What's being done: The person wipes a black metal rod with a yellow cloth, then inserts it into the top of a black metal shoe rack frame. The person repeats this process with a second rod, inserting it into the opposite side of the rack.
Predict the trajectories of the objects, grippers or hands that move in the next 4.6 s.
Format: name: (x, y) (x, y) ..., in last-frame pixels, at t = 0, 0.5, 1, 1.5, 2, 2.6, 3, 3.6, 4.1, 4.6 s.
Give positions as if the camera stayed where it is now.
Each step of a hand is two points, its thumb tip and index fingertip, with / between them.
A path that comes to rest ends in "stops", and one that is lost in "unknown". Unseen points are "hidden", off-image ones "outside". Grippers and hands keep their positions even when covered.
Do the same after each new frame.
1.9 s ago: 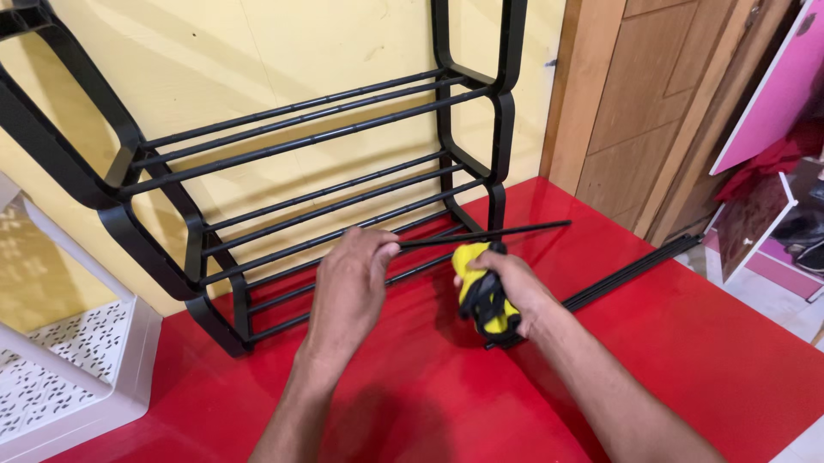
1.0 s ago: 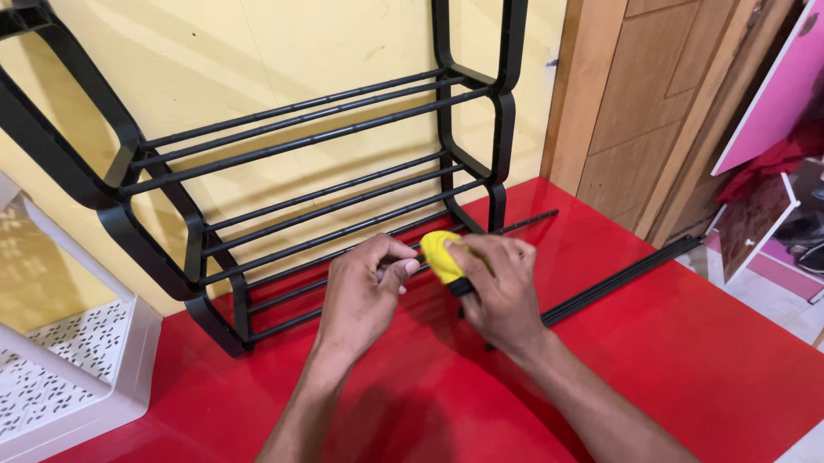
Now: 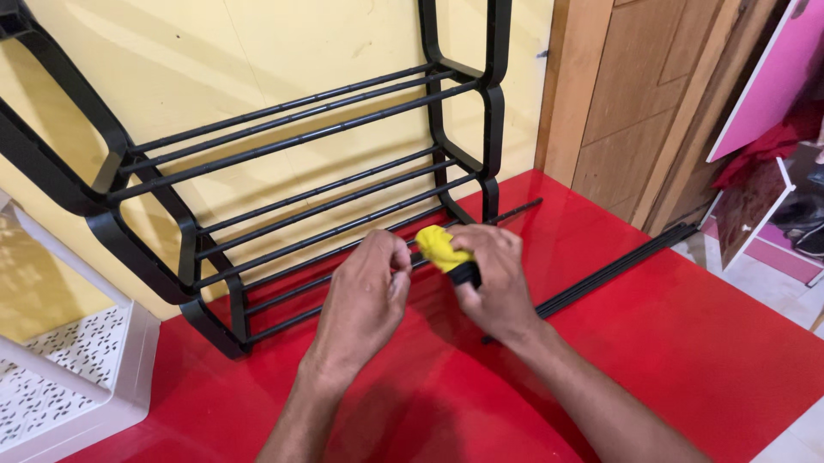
yellow cloth with black trim: (445, 251) (465, 242) (452, 250) (456, 252) (465, 250) (470, 256) (479, 252) (470, 253) (447, 271) (450, 268)
black metal rod: (463, 238) (468, 246) (462, 247) (463, 249) (471, 243) (478, 250) (473, 251) (445, 261) (445, 270) (402, 299)
left hand: (405, 271)/(400, 258) (419, 288)/(420, 273) (412, 287)/(395, 273) (394, 302)/(394, 284) (411, 273)/(386, 288) (418, 278)/(402, 274) (404, 290)/(396, 278) (419, 283)/(402, 277) (409, 290)/(399, 292) (425, 294)/(405, 293)
right hand: (456, 267)/(456, 243) (474, 257)/(469, 227) (461, 275)/(455, 239) (462, 278)/(457, 241) (468, 268)/(472, 237) (469, 266)/(479, 243) (475, 254)/(485, 236) (471, 258)/(479, 236) (457, 278)/(459, 262) (451, 271)/(460, 258)

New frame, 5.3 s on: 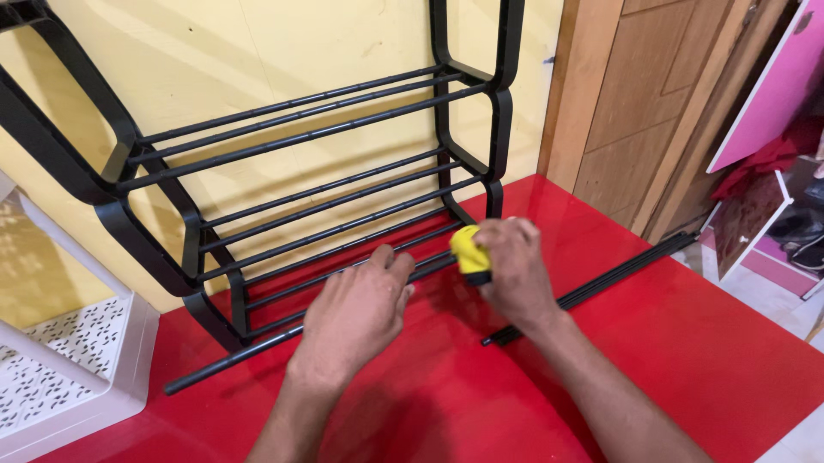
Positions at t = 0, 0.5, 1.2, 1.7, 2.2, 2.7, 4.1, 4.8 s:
yellow cloth with black trim: (470, 252) (468, 258) (486, 273) (494, 281) stops
black metal rod: (367, 296) (333, 315) (310, 293) (296, 217) (246, 84) outside (233, 0) (234, 4)
left hand: (407, 289)/(398, 278) (415, 288)/(400, 283) (369, 256)/(350, 256) (346, 183)/(325, 190) (344, 42)/(320, 53) outside outside outside/(316, 2)
right hand: (474, 262)/(479, 237) (469, 264)/(476, 242) (474, 291)/(482, 260) (482, 238)/(483, 226) (514, 113)/(521, 98) (510, 62)/(512, 48) outside outside

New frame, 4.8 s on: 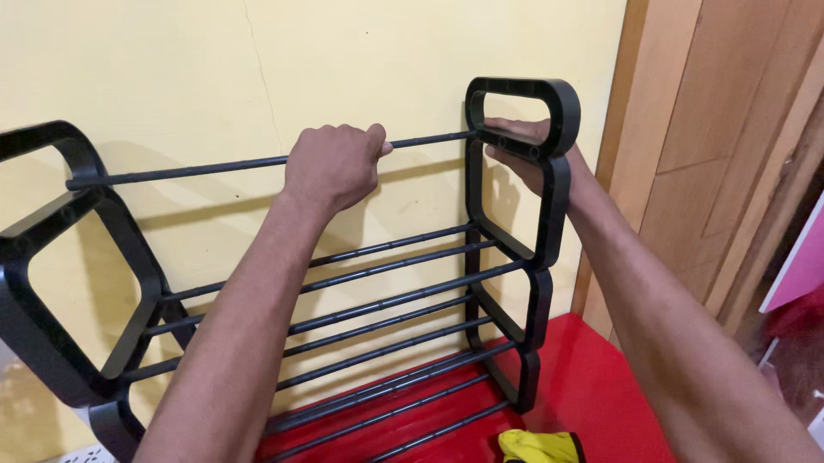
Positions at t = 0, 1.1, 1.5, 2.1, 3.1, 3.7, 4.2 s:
black metal rod: (290, 159) (303, 154) (288, 166) (288, 166) (320, 166) (330, 167) (311, 164)
left hand: (383, 145)/(366, 156) (367, 159)/(355, 124) outside/(9, 87) outside/(38, 164) outside/(27, 185) outside/(52, 180) outside
right hand: (487, 149)/(480, 125) (560, 144)/(557, 117) (481, 106)/(459, 97) (180, 195)/(141, 172) (174, 206)/(128, 197) (180, 205)/(152, 194) (406, 296)/(382, 283)

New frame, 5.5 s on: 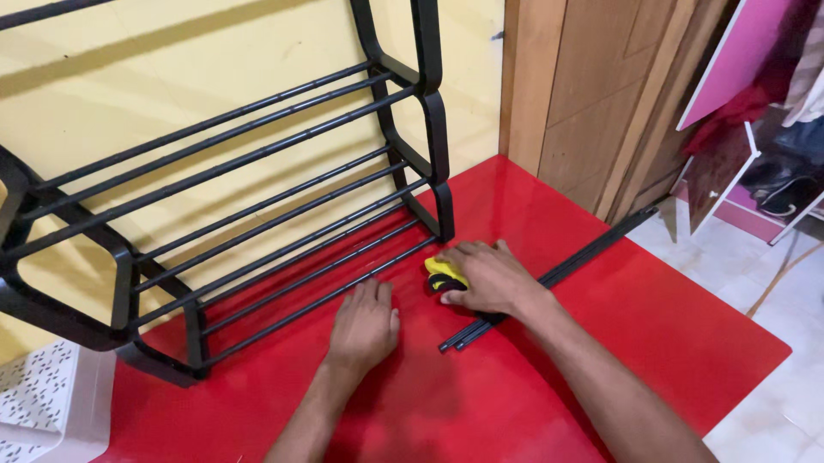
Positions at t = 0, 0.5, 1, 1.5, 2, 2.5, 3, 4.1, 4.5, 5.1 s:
yellow cloth with black trim: (445, 274) (494, 225) (405, 276) (379, 317) (369, 329) (369, 335) (360, 341) (346, 336) (356, 327) (343, 339)
black metal rod: (554, 271) (544, 279) (493, 276) (471, 274) (465, 275) (467, 274) (458, 283) (428, 272) (432, 268) (425, 270)
left hand: (397, 313)/(389, 292) (437, 341)/(431, 333) (377, 329)/(375, 318) (365, 332)/(366, 319) (365, 331)/(365, 321) (367, 329)/(365, 321) (358, 332)/(356, 322) (338, 339)/(336, 331) (342, 338)/(338, 330) (337, 333)/(337, 323)
right hand: (448, 293)/(439, 255) (489, 226)/(489, 204) (419, 291)/(405, 256) (404, 330)/(378, 305) (398, 347)/(376, 323) (400, 348)/(377, 325) (389, 351)/(366, 327) (375, 350)/(355, 328) (379, 341)/(362, 314) (372, 355)/(352, 332)

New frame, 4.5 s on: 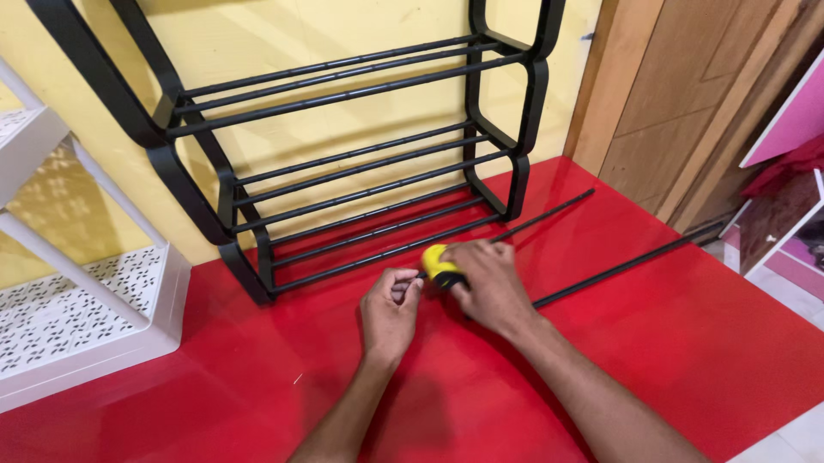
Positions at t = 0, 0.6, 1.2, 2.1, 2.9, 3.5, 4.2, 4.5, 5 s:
black metal rod: (509, 233) (502, 234) (501, 228) (496, 233) (491, 235) stops
right hand: (453, 288)/(443, 258) (445, 299)/(433, 272) (459, 285)/(446, 259) (462, 282)/(447, 255) (458, 285)/(443, 259) (462, 283)/(447, 255) (470, 281)/(455, 251) (464, 288)/(447, 260) (473, 282)/(457, 254)

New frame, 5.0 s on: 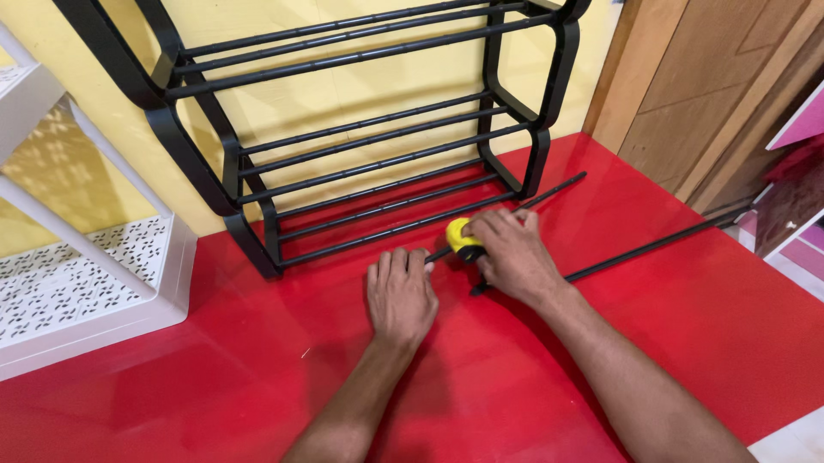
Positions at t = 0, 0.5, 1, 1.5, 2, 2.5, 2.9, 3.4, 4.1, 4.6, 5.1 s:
yellow cloth with black trim: (463, 238) (457, 244) (465, 229) (469, 222) (453, 233) (449, 241) (447, 246) (449, 244) (457, 246) (447, 253) (438, 253)
black metal rod: (505, 216) (500, 225) (508, 200) (512, 183) (505, 190) (513, 190) (511, 197) (503, 195) (507, 211) (487, 219) (475, 229)
left hand: (426, 268)/(423, 257) (437, 272)/(421, 273) (435, 267)/(419, 274) (431, 266)/(425, 258) (430, 263)/(411, 269) (424, 266)/(417, 264) (428, 269)/(423, 249) (420, 272)/(419, 259) (424, 268)/(421, 255) (414, 275)/(412, 261) (411, 267)/(406, 260)
right hand: (483, 262)/(468, 232) (477, 265)/(462, 238) (485, 255)/(471, 228) (489, 248)/(477, 222) (478, 255)/(461, 234) (475, 260)/(457, 242) (470, 265)/(452, 244) (472, 267)/(455, 244) (478, 271)/(459, 247) (464, 275)/(445, 257) (464, 273)/(446, 247)

